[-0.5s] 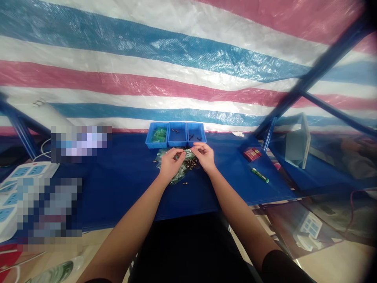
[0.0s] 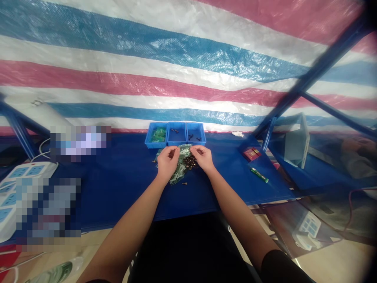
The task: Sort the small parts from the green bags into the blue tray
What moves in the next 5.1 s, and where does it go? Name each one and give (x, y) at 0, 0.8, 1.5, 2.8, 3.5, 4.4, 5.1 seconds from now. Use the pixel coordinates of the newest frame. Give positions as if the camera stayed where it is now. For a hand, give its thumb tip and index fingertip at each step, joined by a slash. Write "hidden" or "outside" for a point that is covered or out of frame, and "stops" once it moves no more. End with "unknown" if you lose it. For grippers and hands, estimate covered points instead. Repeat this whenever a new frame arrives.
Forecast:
small black and brass part: (184, 184) (184, 184) (184, 184) (184, 184) (186, 177) (188, 158) (188, 156)
left hand: (179, 150)/(179, 150) (180, 151)/(178, 147) (183, 153)/(182, 149) (162, 145)/(163, 143) (164, 146)/(166, 145) (180, 154)/(182, 150) (187, 160)/(189, 157)
right hand: (191, 149)/(191, 150) (191, 150)/(193, 149) (193, 148)/(195, 143) (182, 180)/(187, 177) (186, 181)/(187, 177) (188, 159)/(192, 159) (188, 156)/(190, 155)

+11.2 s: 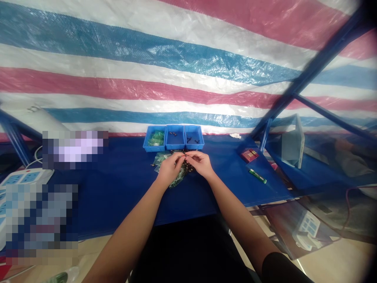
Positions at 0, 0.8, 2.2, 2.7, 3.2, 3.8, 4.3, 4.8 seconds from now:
small black and brass part: (185, 156) (180, 146) hidden hidden hidden hidden hidden hidden
left hand: (183, 159)/(184, 157) (173, 154)/(174, 161) (163, 152)/(163, 148) (164, 152)/(164, 149) (169, 153)/(172, 151) (172, 154)/(174, 152) (177, 155)/(178, 153) (178, 154)/(177, 149)
right hand: (188, 159)/(186, 155) (182, 146)/(181, 143) (200, 142)/(201, 137) (187, 157)/(178, 155) (185, 157)/(175, 154) (182, 154)/(178, 156) (184, 152)/(180, 150) (186, 149)/(185, 149)

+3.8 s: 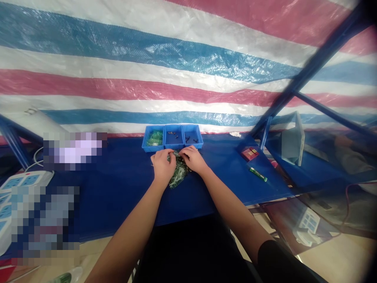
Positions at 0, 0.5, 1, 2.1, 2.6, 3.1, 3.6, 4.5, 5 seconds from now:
right hand: (182, 154)/(178, 156) (184, 152)/(180, 150) (186, 149)/(185, 149) (184, 150)/(183, 144) (184, 150)/(184, 149) (184, 151)/(186, 146) (183, 152)/(184, 150) stops

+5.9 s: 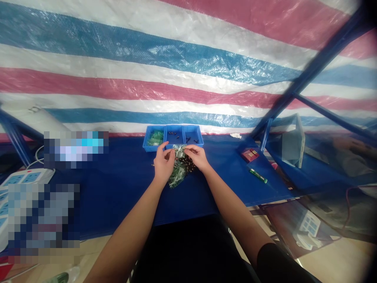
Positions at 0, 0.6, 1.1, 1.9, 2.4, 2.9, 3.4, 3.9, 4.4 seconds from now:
small green plastic bag: (179, 151) (182, 153) (178, 149) (178, 147) (181, 153) (179, 153) (179, 147) (177, 145) (153, 136)
left hand: (175, 151)/(169, 143) (179, 154)/(177, 149) (171, 150)/(172, 150) (174, 153)/(175, 151) (178, 154)/(174, 147) (175, 152)/(175, 150) (175, 153)/(176, 150) (176, 153)/(177, 152) (161, 147)/(155, 140)
right hand: (185, 150)/(184, 150) (186, 149)/(187, 142) (185, 149)/(184, 146) (185, 150)/(189, 149) (185, 150)/(187, 147) (185, 150)/(184, 146) (187, 149)/(185, 147) (185, 151)/(185, 150) (185, 151)/(183, 150)

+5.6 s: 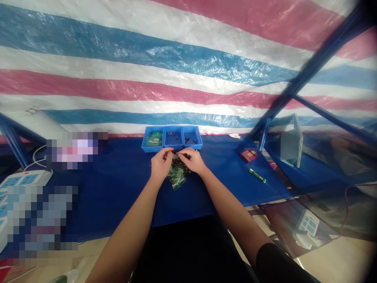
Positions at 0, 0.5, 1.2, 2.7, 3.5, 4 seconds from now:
small green plastic bag: (176, 157) (180, 152) (178, 149) stops
right hand: (180, 156)/(177, 155) (185, 149)/(184, 148) (183, 151)/(183, 150) (183, 152)/(183, 150) (184, 151)/(187, 147) (183, 151)/(184, 145)

